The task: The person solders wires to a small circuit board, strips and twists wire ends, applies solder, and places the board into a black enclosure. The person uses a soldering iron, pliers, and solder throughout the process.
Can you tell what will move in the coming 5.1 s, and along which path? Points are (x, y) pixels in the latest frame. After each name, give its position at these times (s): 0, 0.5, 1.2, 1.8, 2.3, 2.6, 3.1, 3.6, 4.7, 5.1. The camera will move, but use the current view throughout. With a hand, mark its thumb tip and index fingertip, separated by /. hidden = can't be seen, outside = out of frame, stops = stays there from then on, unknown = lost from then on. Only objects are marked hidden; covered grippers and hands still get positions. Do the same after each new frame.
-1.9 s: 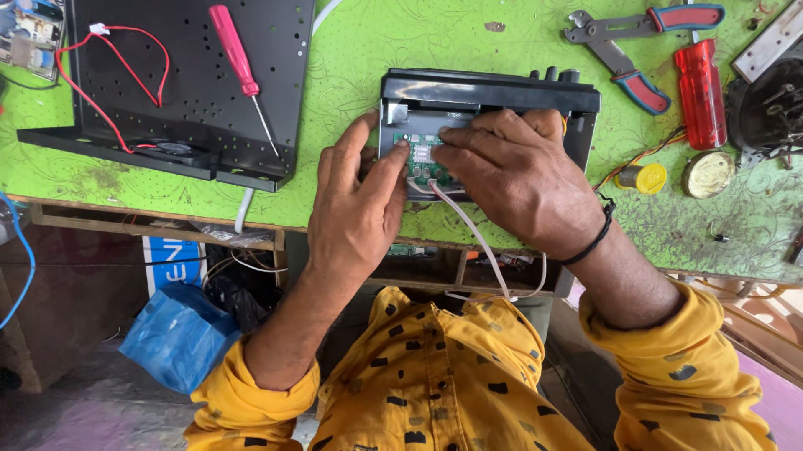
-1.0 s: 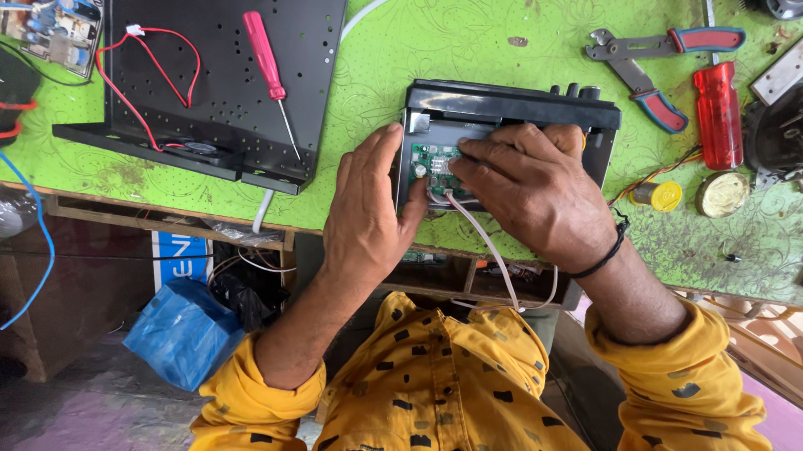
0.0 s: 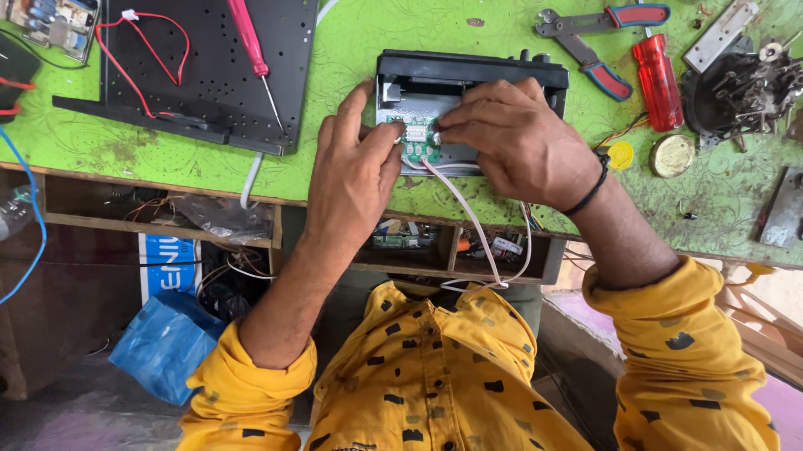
small green circuit board with white wires: (418, 135) (417, 135) (416, 138) (417, 136) (422, 138) (477, 132) (438, 145) (440, 131) stops
black enclosure with knobs: (469, 114) (469, 114) (469, 114) (469, 114) (469, 114) (476, 116) (480, 109) (490, 112) (490, 122) (491, 118)
left hand: (400, 152)/(395, 132) (404, 150)/(398, 125) (400, 151)/(396, 121) (404, 150)/(395, 125) (421, 153)/(419, 137) (464, 151)/(467, 123) (424, 147)/(431, 127) (402, 133)/(415, 112) (415, 136)/(415, 124) (416, 136)/(408, 127)
right hand: (489, 153)/(453, 139) (468, 205)/(484, 167) (456, 224)/(450, 201) (560, 320)/(541, 345) (456, 219)/(483, 154) (450, 176)/(476, 83) (431, 179)/(438, 121) (460, 155)/(449, 118) (476, 162)/(476, 133) (477, 152)/(472, 127)

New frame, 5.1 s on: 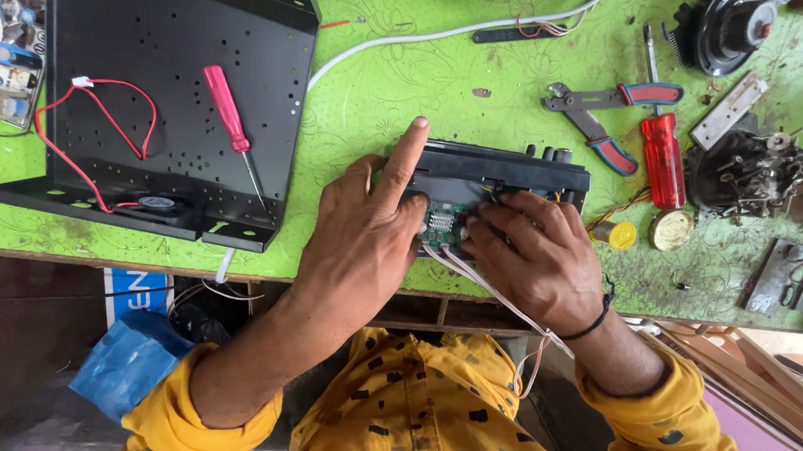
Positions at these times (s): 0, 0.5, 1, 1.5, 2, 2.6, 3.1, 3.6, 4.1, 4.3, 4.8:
small green circuit board with white wires: (442, 223) (443, 221) (441, 223) (447, 222) (459, 231) (445, 231) (450, 218) stops
black enclosure with knobs: (489, 198) (493, 199) (494, 201) (493, 199) (490, 195) (489, 190) (484, 195) (482, 196) (479, 196) stops
left hand: (410, 228)/(402, 217) (416, 222)/(406, 215) (409, 223)/(397, 220) (419, 233)/(413, 210) (394, 224)/(406, 186) (404, 236)/(411, 213) (433, 235)/(427, 206) (430, 233)/(423, 208) (428, 233)/(424, 209) (424, 234)/(423, 207) (421, 227)/(422, 202)
right hand: (474, 246)/(471, 224) (471, 241)/(475, 221) (470, 245)/(473, 221) (475, 246)/(472, 220) (490, 249)/(497, 230) (472, 248)/(476, 229) (471, 244)/(480, 222) (474, 241)/(481, 215) (479, 245)/(480, 217) (476, 244)/(478, 219) (468, 254)/(474, 228)

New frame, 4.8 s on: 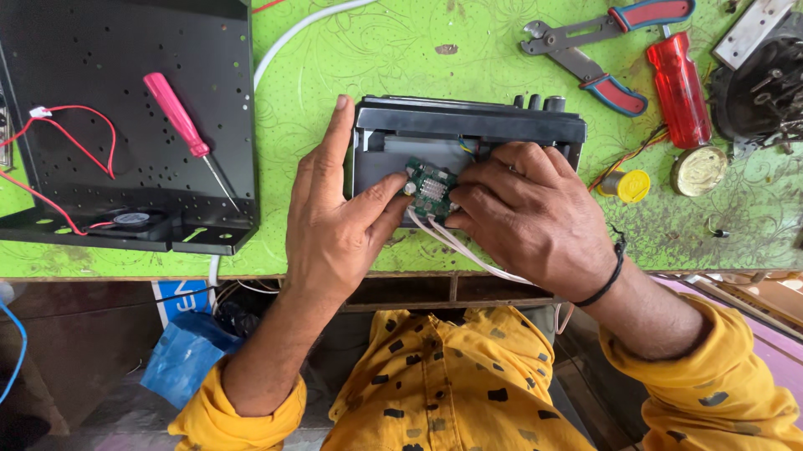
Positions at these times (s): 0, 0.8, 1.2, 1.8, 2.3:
left hand: (407, 202)/(402, 176) (408, 202)/(402, 175) (412, 207)/(399, 182) (415, 206)/(392, 191) (416, 205)/(410, 182)

